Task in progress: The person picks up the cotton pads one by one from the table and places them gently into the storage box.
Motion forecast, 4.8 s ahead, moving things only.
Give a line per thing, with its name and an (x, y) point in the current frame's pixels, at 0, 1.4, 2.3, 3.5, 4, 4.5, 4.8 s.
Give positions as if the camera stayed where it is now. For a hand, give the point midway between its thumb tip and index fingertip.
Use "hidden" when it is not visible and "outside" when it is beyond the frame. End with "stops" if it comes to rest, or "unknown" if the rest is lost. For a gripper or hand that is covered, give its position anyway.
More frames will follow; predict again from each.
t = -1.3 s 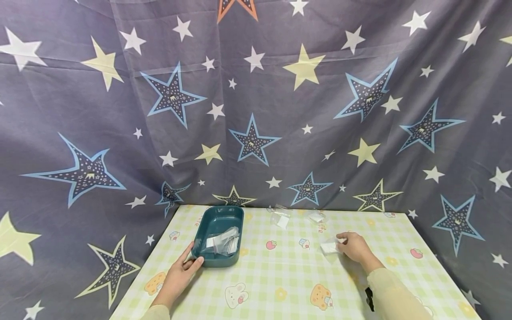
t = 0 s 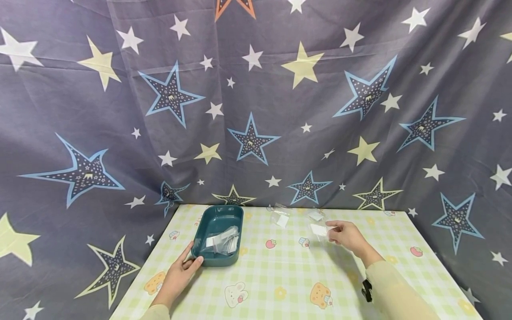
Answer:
white cotton pad in clear wrapper: (319, 230) (305, 218) (298, 215) (281, 213) (269, 212) (264, 212) (262, 211)
right hand: (320, 227) (306, 217) (298, 214) (283, 211) (271, 212) (264, 214) (262, 215)

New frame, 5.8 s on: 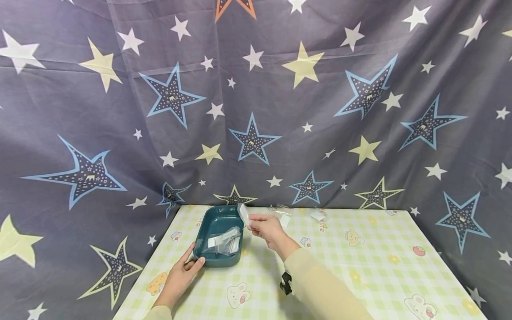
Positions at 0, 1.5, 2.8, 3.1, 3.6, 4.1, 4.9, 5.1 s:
white cotton pad in clear wrapper: (244, 214) (227, 240) hidden hidden hidden hidden hidden hidden
right hand: (243, 219) (232, 233) (282, 216) (286, 218) (280, 219) (277, 220) (274, 230) (273, 233)

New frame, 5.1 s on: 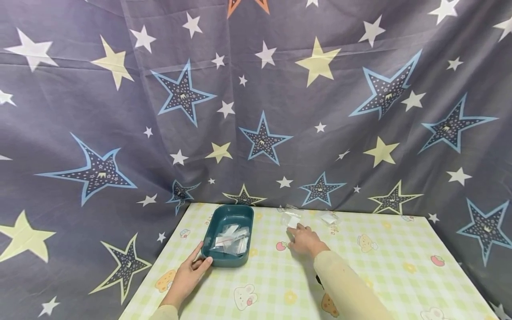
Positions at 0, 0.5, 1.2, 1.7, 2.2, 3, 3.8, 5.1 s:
white cotton pad in clear wrapper: (293, 221) (293, 221) (293, 222) (292, 225) (296, 241) (293, 241) (293, 239) (294, 220)
right hand: (282, 234) (281, 234) (282, 235) (287, 239) (294, 252) (289, 253) (288, 243) (290, 220)

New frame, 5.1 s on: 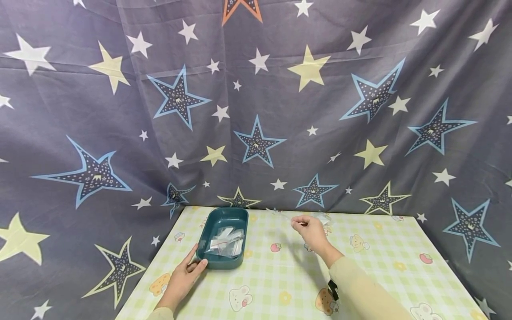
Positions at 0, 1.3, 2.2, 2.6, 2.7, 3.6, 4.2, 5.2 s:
white cotton pad in clear wrapper: (288, 220) (253, 208) (233, 219) (231, 225) (231, 227) (231, 236) (230, 237) (228, 250)
right hand: (285, 221) (253, 210) (235, 221) (233, 226) (232, 228) (233, 238) (233, 240) (230, 244)

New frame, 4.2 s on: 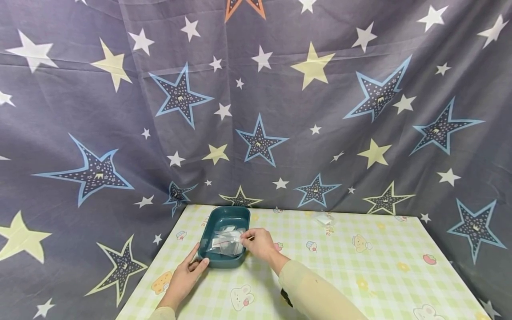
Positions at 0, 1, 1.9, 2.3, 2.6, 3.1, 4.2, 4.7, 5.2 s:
white cotton pad in clear wrapper: (232, 236) (230, 249) stops
right hand: (235, 239) (232, 243) (245, 236) (256, 232) (262, 229) (280, 221) (323, 219) (326, 221) (323, 224)

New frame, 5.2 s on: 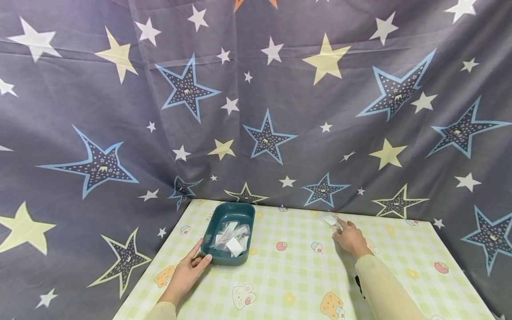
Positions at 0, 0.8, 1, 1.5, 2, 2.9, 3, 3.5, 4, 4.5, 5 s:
white cotton pad in clear wrapper: (332, 221) (316, 228) (318, 230) (325, 229) (327, 224) (325, 221) (324, 220) (320, 216) (314, 214) (311, 213) (306, 213)
right hand: (330, 225) (317, 233) (319, 233) (326, 230) (327, 226) (324, 221) (323, 220) (320, 218) (316, 216) (312, 216) (307, 215)

